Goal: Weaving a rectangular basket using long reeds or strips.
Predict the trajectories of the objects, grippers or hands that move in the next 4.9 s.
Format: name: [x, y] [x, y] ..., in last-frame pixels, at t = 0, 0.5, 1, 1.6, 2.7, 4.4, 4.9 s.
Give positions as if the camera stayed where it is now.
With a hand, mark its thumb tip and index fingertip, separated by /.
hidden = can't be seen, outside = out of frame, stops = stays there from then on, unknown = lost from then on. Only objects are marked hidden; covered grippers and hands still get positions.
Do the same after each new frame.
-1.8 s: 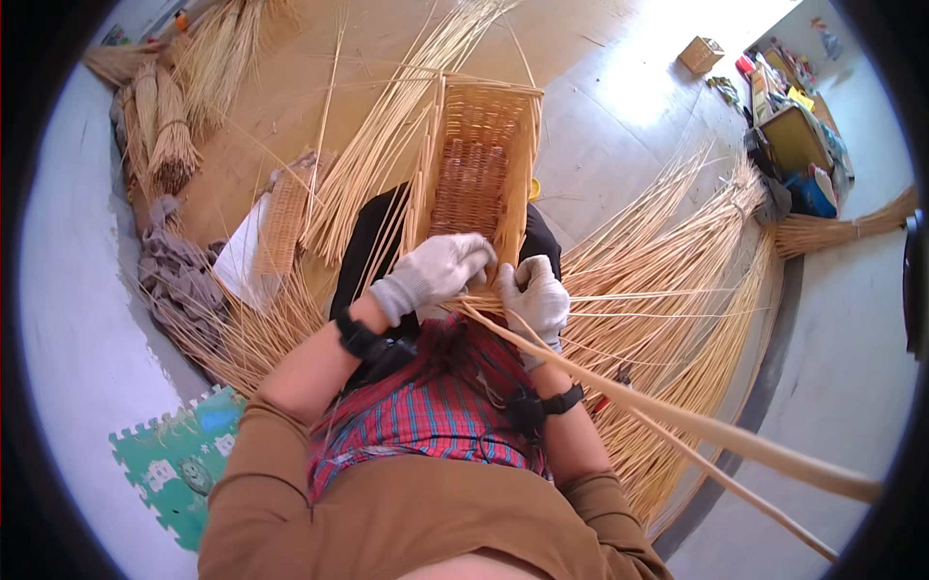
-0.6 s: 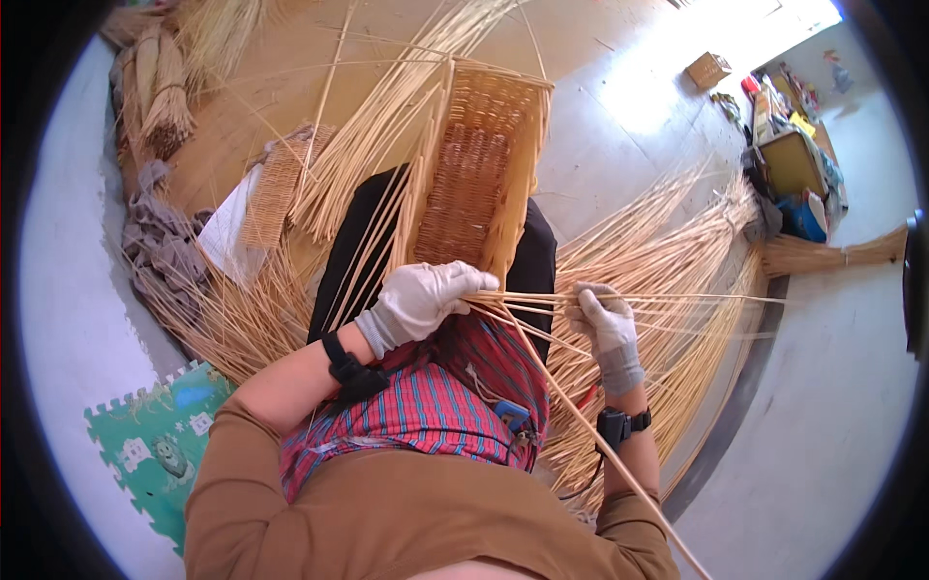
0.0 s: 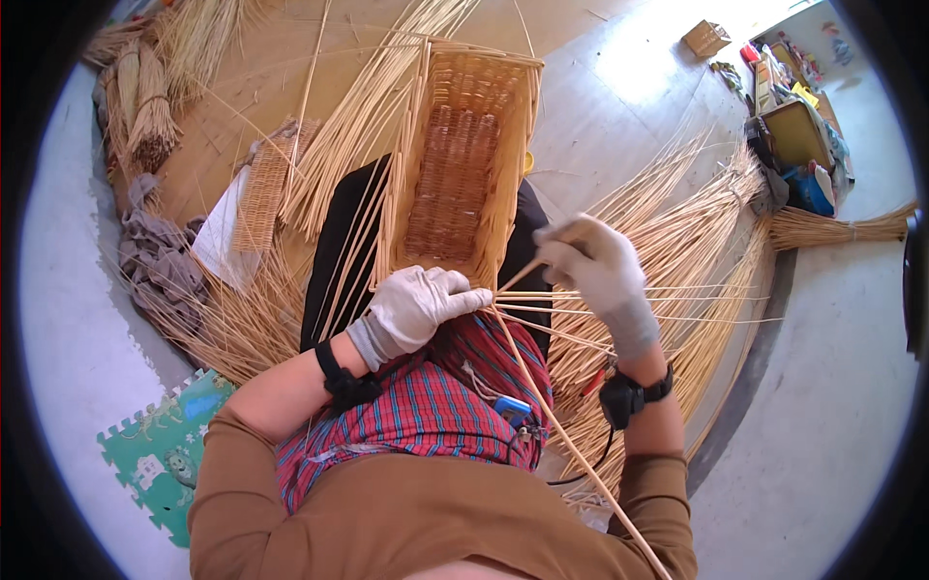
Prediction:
thin weaving reed: [525, 271] [498, 200] [535, 166] [466, 199] [485, 248] [424, 230] [421, 235]
left hand: [456, 306]/[485, 295] [483, 304]/[487, 296] [498, 312]/[497, 300] [499, 305]/[497, 302] [485, 255]/[493, 243] [394, 259]/[421, 263] [397, 262]/[423, 269]
right hand: [549, 244]/[546, 243] [492, 156]/[481, 152] [543, 120]/[541, 102] [486, 194]/[491, 173] [512, 215]/[490, 191] [455, 215]/[448, 210] [447, 224]/[449, 217]

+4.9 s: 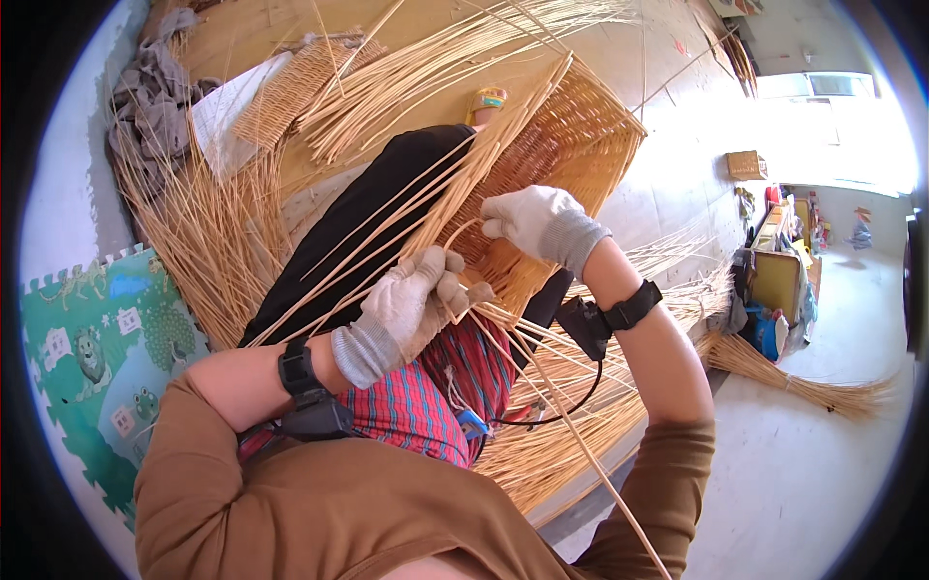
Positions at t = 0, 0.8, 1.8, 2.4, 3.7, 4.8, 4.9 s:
rectangular wicker basket: [531, 174] [540, 187] [530, 189] [531, 189] [528, 184] [535, 197] [532, 194]
thin weaving reed: [464, 226] [522, 236] [569, 266] [591, 260] hidden [550, 198] [552, 190]
left hand: [433, 244]/[456, 263] [478, 321]/[472, 308] [498, 320]/[524, 284] [468, 324]/[487, 324] [482, 322]/[491, 317] stops
right hand: [489, 227]/[489, 219] [554, 286]/[565, 291] [635, 280]/[643, 272] [544, 300]/[536, 293] [510, 264]/[535, 254] [506, 289]/[508, 288] [509, 278]/[508, 280]

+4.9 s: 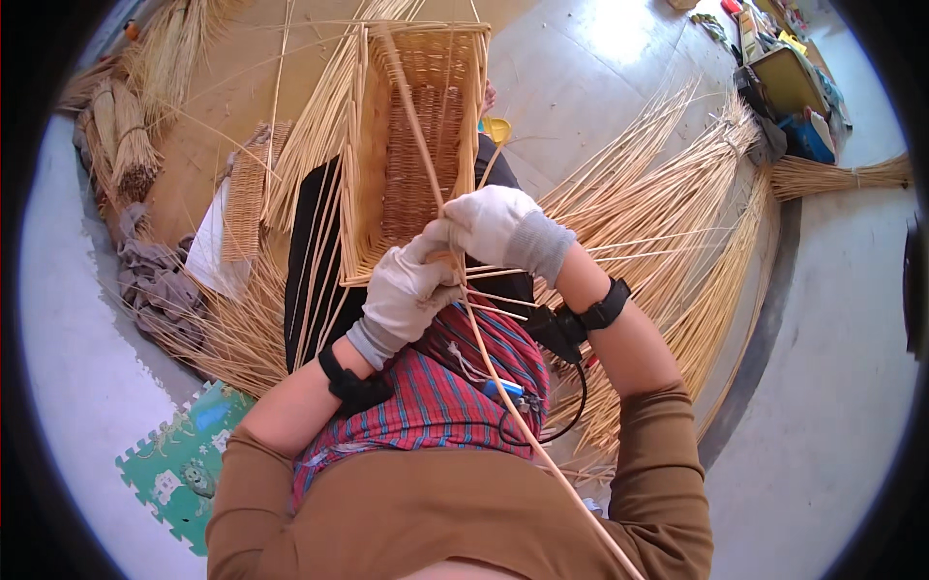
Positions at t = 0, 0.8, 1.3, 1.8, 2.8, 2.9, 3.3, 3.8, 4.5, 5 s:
thin weaving reed: [417, 138] [471, 176] [478, 176] [489, 155] [391, 146] [482, 137] [487, 151] [484, 149] [484, 159] [490, 151]
left hand: [456, 291]/[450, 277] [465, 293]/[476, 241] [463, 291]/[472, 244] [445, 237]/[451, 202] [496, 223]/[501, 184] [489, 216]/[491, 182] [491, 197]/[496, 178] [440, 197]/[442, 192] [457, 190]/[451, 189] [481, 181]/[464, 180]
right hand: [438, 236]/[451, 236] [477, 190]/[468, 147] [475, 192]/[487, 143] [499, 159]/[517, 159] [451, 182]/[414, 152] [499, 166]/[490, 141] [510, 196]/[513, 192] [451, 203]/[461, 169] [461, 199]/[467, 175] [480, 195]/[479, 154]

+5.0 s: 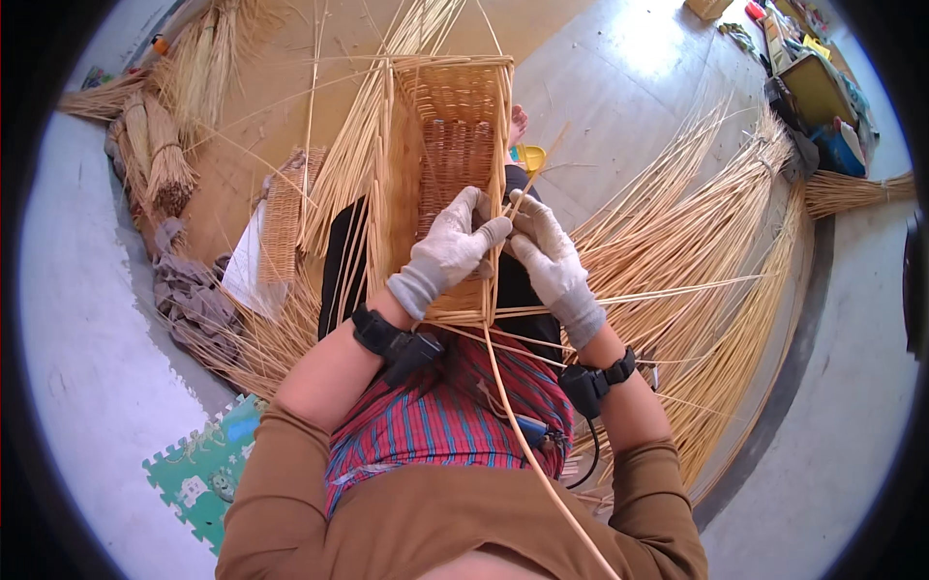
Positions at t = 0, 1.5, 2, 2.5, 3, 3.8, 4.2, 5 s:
rectangular wicker basket: [443, 181] [468, 177] [451, 183] [456, 189] stops
thin weaving reed: [523, 196] [525, 232] [545, 189] stops
left hand: [514, 225]/[498, 222] [526, 253]/[508, 232] [474, 306]/[474, 292] [494, 396]/[503, 386] [477, 386]/[478, 375] [481, 389]/[488, 370] [465, 364]/[456, 359] [471, 396]/[493, 383]
right hand: [513, 239]/[512, 196] [532, 206]/[542, 204] [641, 265]/[617, 213] [544, 384]/[525, 343] [520, 404]/[529, 343] [527, 395]/[500, 357] [513, 399]/[477, 355] [502, 390]/[457, 347]

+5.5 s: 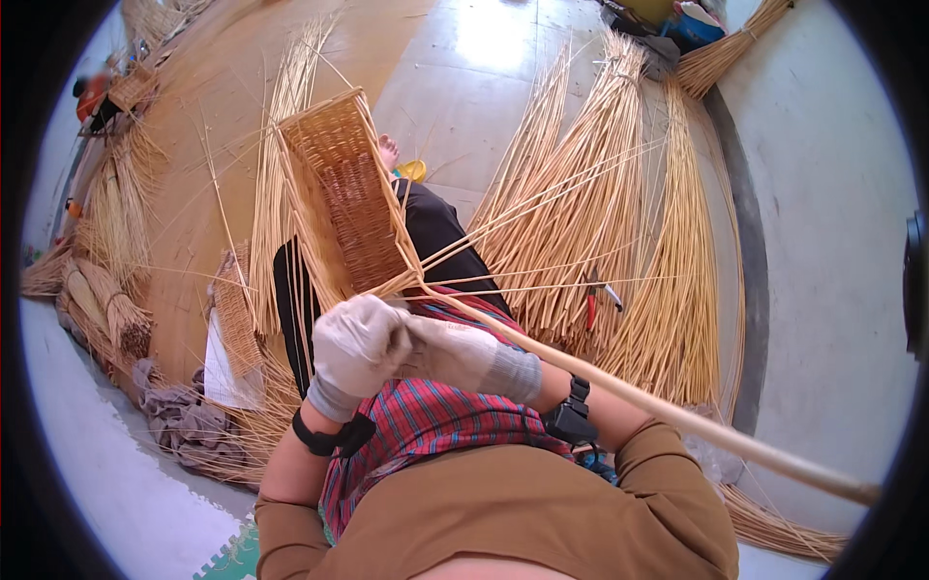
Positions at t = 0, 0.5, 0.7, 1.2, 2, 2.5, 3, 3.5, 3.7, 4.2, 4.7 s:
long reed strip: [624, 391] [624, 391] [624, 391] [624, 391] [624, 391] [624, 391] [531, 313] [353, 191] [351, 186] [313, 153] [322, 115]
left hand: [405, 331]/[402, 327] [359, 278]/[365, 278] [312, 267]/[318, 269] [234, 293]/[234, 283] [402, 304]/[407, 279] [406, 303]/[415, 289] [410, 300]/[418, 286] [413, 302]/[419, 292] [399, 260]/[398, 266] [407, 235]/[398, 227] [418, 242]/[393, 207]
right hand: [422, 322]/[376, 322] [381, 284]/[346, 288] [366, 294]/[331, 288] [451, 365]/[433, 322] [521, 257]/[514, 245] [422, 257]/[433, 255] [433, 297]/[444, 269] [411, 254]/[453, 260] [409, 251]/[452, 258] [407, 155]/[410, 148] [365, 103]/[370, 94]

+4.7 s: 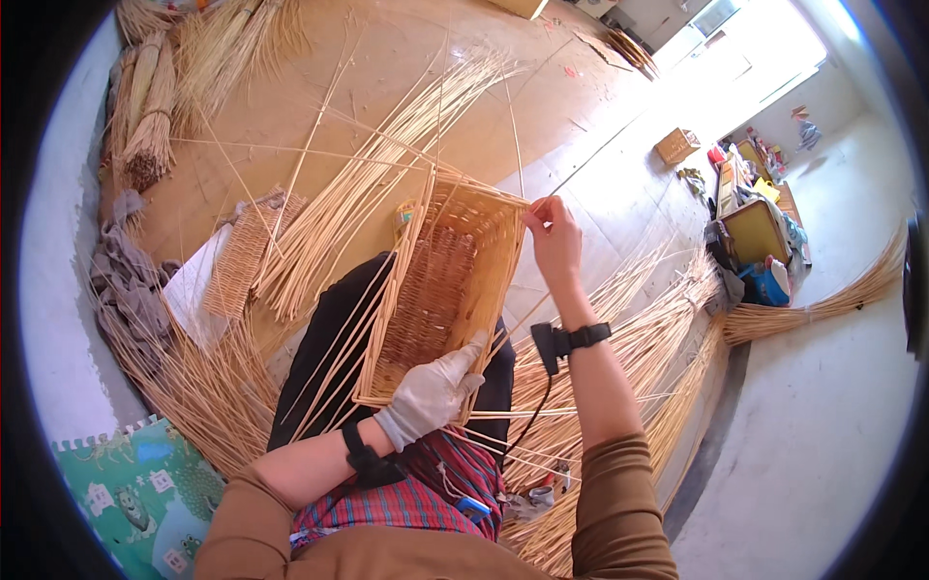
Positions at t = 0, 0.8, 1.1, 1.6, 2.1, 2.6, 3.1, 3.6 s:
red-handled pruning shears: [557, 478] [557, 478] [557, 478] [548, 472] [655, 404] [541, 272] [590, 315] [550, 432]
left hand: [480, 381]/[484, 336] [462, 365]/[470, 322] [479, 371]/[486, 325] [464, 383]/[471, 334] [472, 380]/[478, 329] [468, 382]/[473, 333] [473, 379]/[476, 330] [465, 374]/[468, 327]
right hand: [523, 213]/[532, 207] [557, 260]/[579, 224] [593, 382]/[600, 383] [530, 480]/[556, 473] [649, 400]/[661, 398] [528, 292]/[552, 280] [567, 327]/[585, 320] [582, 375]/[608, 356]

